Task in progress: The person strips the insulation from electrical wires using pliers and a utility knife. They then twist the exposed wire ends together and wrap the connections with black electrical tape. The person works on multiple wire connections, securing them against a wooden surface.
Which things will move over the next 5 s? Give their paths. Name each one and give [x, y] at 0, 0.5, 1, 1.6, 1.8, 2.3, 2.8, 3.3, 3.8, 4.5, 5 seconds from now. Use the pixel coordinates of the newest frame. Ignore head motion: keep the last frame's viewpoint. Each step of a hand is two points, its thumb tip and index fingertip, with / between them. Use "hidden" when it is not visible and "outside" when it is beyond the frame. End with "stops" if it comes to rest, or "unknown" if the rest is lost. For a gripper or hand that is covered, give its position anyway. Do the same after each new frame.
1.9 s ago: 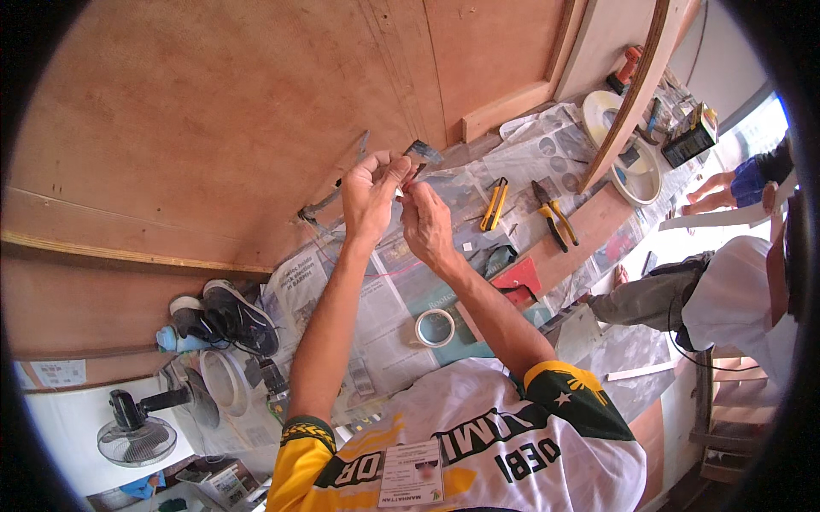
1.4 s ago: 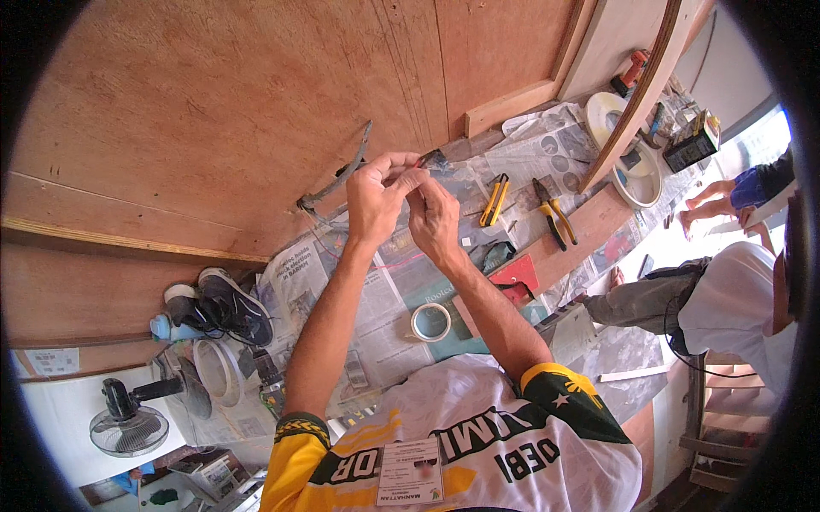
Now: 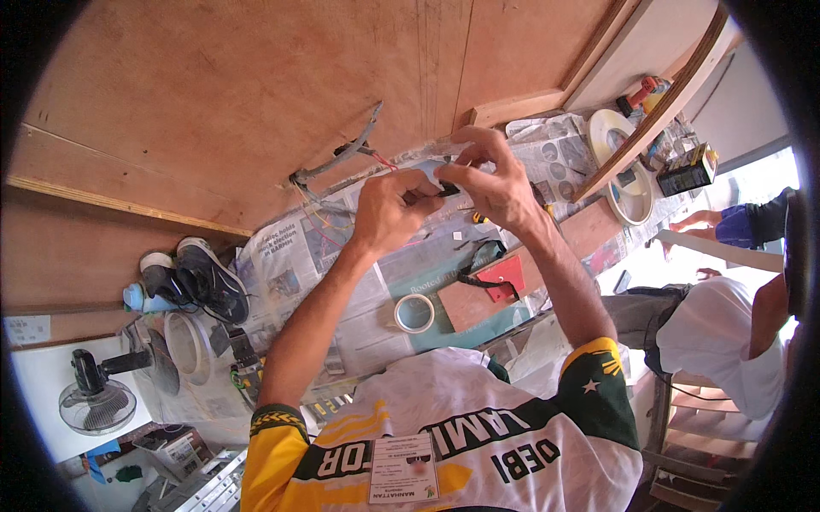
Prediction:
red wire pair: [384, 161] [399, 170] [397, 163] [397, 174] [392, 173] [397, 172] [403, 179] [397, 175] [391, 175] [397, 184] [387, 180]
short black tape strip: [447, 187] [458, 193] [455, 191] [453, 201] [448, 193] [456, 211] [447, 214] [456, 210] [442, 205] [445, 222] [433, 222]
left hand: [438, 204]/[431, 200] [448, 209]/[442, 206] [442, 192]/[443, 179] [440, 206]/[439, 196] [437, 212]/[437, 199] [435, 214]/[446, 198] [431, 213]/[444, 202] [441, 204]/[446, 196] [435, 214]/[431, 202] [433, 228]/[438, 214] [430, 229]/[435, 199]
right hand: [464, 171]/[446, 164] [458, 195]/[457, 191] [473, 207]/[457, 202] [455, 199]/[453, 191] [455, 188]/[445, 179] [481, 197]/[480, 183] [448, 215]/[443, 229] [461, 223]/[459, 239] [442, 202]/[445, 201] [462, 221]/[458, 215] [456, 227]/[443, 212]

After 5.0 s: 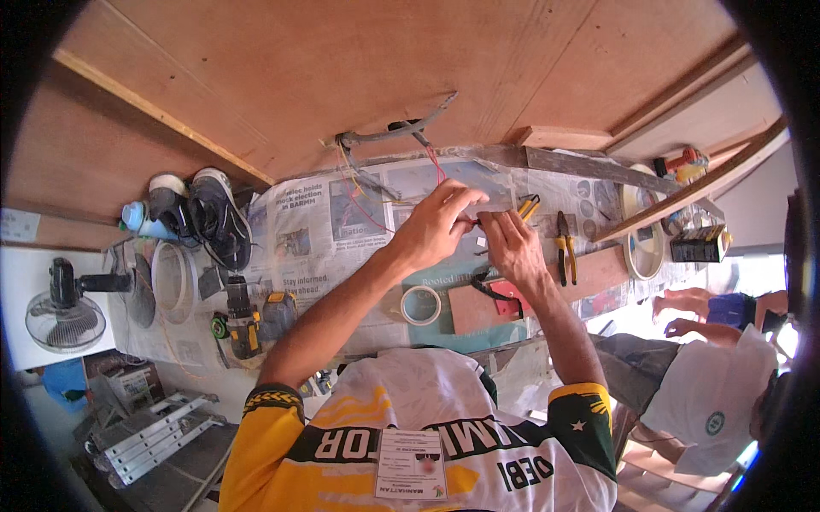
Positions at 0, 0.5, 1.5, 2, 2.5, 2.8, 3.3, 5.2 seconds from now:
red wire pair: [438, 168] [440, 162] [442, 161] [451, 144] [444, 158] [440, 156] [433, 152] [408, 150]
short black tape strip: [471, 221] hidden hidden [453, 168] hidden hidden hidden hidden
left hand: [466, 228]/[482, 200] [407, 175]/[402, 160] [439, 162]/[438, 166] [442, 151]/[438, 160] [436, 163]/[440, 161] [425, 167]/[435, 163] [426, 163]/[427, 163] [409, 151]/[410, 155]
right hand: [489, 232]/[482, 215] [465, 167]/[466, 167] [442, 173]/[436, 174] [456, 178]/[462, 164] [436, 182]/[447, 178] [427, 171]/[433, 174] [443, 155]/[450, 163] [422, 148]/[422, 147]

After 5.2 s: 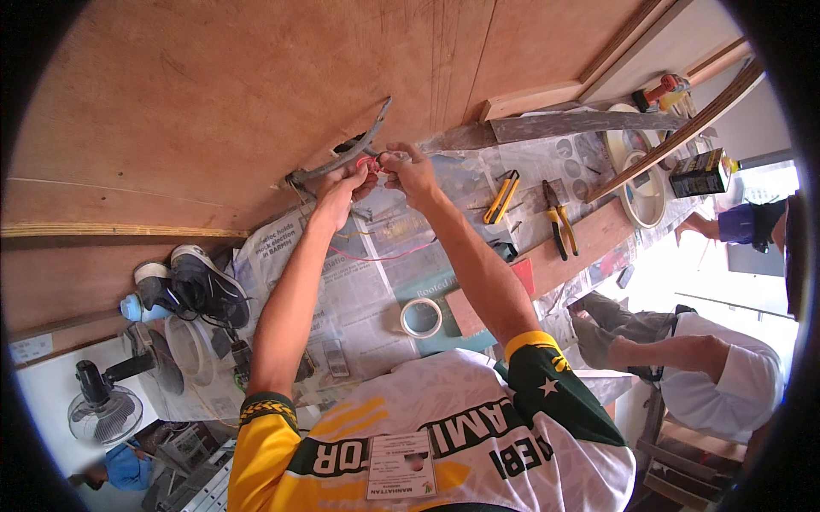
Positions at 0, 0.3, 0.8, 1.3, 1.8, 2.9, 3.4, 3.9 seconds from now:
red wire pair: [369, 163] [362, 165] [367, 156] [368, 152] [357, 150] [347, 142] stops
left hand: [369, 165]/[372, 167] [386, 179]/[373, 164] [370, 166]/[364, 165] [359, 156]/[354, 154] [344, 146]/[337, 146] [346, 140]/[356, 138] [345, 142]/[349, 142] [341, 147]/[339, 144]
right hand: [383, 156]/[384, 153] [377, 155]/[378, 155] [373, 156]/[376, 165] [361, 166]/[377, 159] [353, 164]/[369, 156] [365, 143]/[377, 150] [361, 171]/[365, 144] [366, 161]/[366, 145]

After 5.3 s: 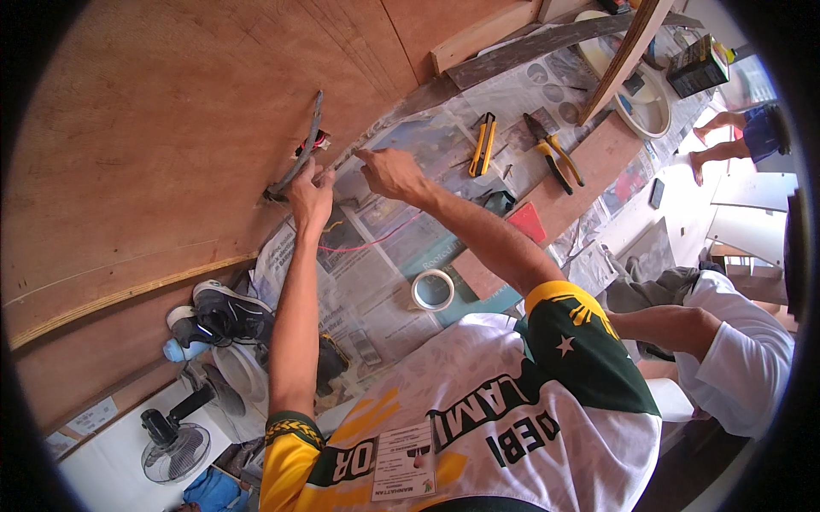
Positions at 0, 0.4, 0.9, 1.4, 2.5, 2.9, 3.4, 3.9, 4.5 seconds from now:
thick gray cable: [307, 148] [307, 148] [307, 148] [287, 183] [300, 185] [315, 176] stops
gray and yellow spliced wires: hidden [322, 222] [322, 222] [322, 222] [302, 204] [358, 192] [341, 197] [324, 219] [324, 219]
left hand: [328, 173]/[316, 158] [290, 226]/[290, 217] [313, 255]/[312, 248] [293, 179]/[300, 181] [294, 184]/[307, 184] [314, 157]/[319, 164] [307, 176]/[301, 181] [300, 207]/[277, 200] [401, 265]/[399, 256]
right hand: [367, 170]/[364, 157] [410, 164]/[406, 156] [315, 166]/[303, 153] [299, 186]/[305, 177] [318, 188]/[325, 182] [320, 121]/[314, 110] [386, 138]/[382, 138] [519, 227]/[519, 223] [475, 214]/[486, 210]

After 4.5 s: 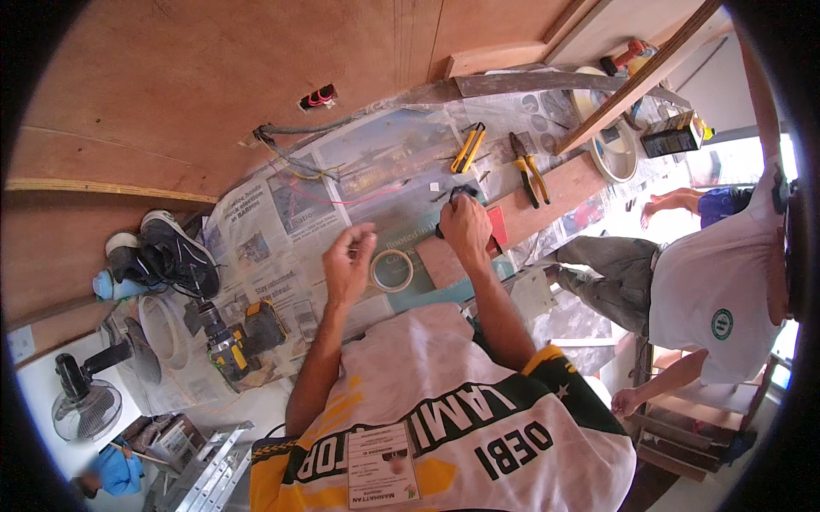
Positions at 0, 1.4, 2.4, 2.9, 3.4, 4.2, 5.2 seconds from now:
long black tape strip: [459, 195] [372, 212] [348, 168] [346, 165] [346, 167] [337, 156] [337, 162]
gray and yellow spliced wires: [307, 168] [310, 175] [296, 165] [292, 163] [287, 160] [283, 159] [277, 155]
left hand: [370, 235]/[369, 227] [323, 172]/[321, 158] [341, 170]/[335, 150] [338, 166]/[342, 152] [335, 165]/[336, 154] [337, 177]/[335, 167] [327, 157]/[326, 147]
right hand: [446, 208]/[457, 207] [377, 217]/[374, 219] [355, 168]/[363, 157] [357, 173]/[367, 163] [358, 180]/[364, 175] [352, 142]/[346, 136] [349, 176]/[357, 188]

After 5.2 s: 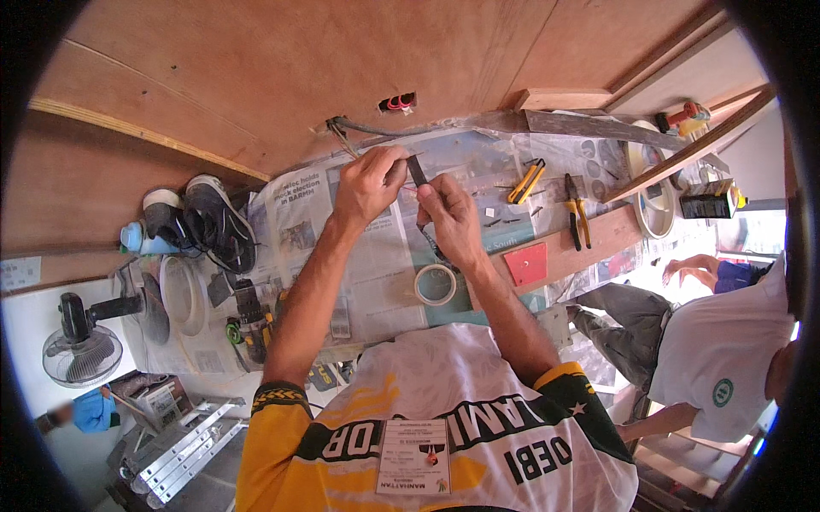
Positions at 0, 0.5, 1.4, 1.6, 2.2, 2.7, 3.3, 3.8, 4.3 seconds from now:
long black tape strip: [416, 173] [413, 159] [418, 175] [422, 180] [423, 171] [423, 175] [423, 182] [446, 213] [422, 181]
left hand: [402, 165]/[404, 155] [401, 175]/[401, 168] [394, 171]/[407, 160] [404, 173]/[412, 164] [404, 183]/[408, 172] [402, 168]/[406, 161] [407, 174]/[409, 166] [399, 185]/[404, 174] [404, 175]/[408, 166]
right hand: [422, 189]/[425, 201] [425, 149]/[419, 140] [414, 184]/[414, 191] [424, 191]/[416, 204] [429, 170]/[411, 156] [427, 191]/[441, 173] [428, 194]/[425, 207] [418, 173]/[409, 164] [424, 190]/[431, 174]

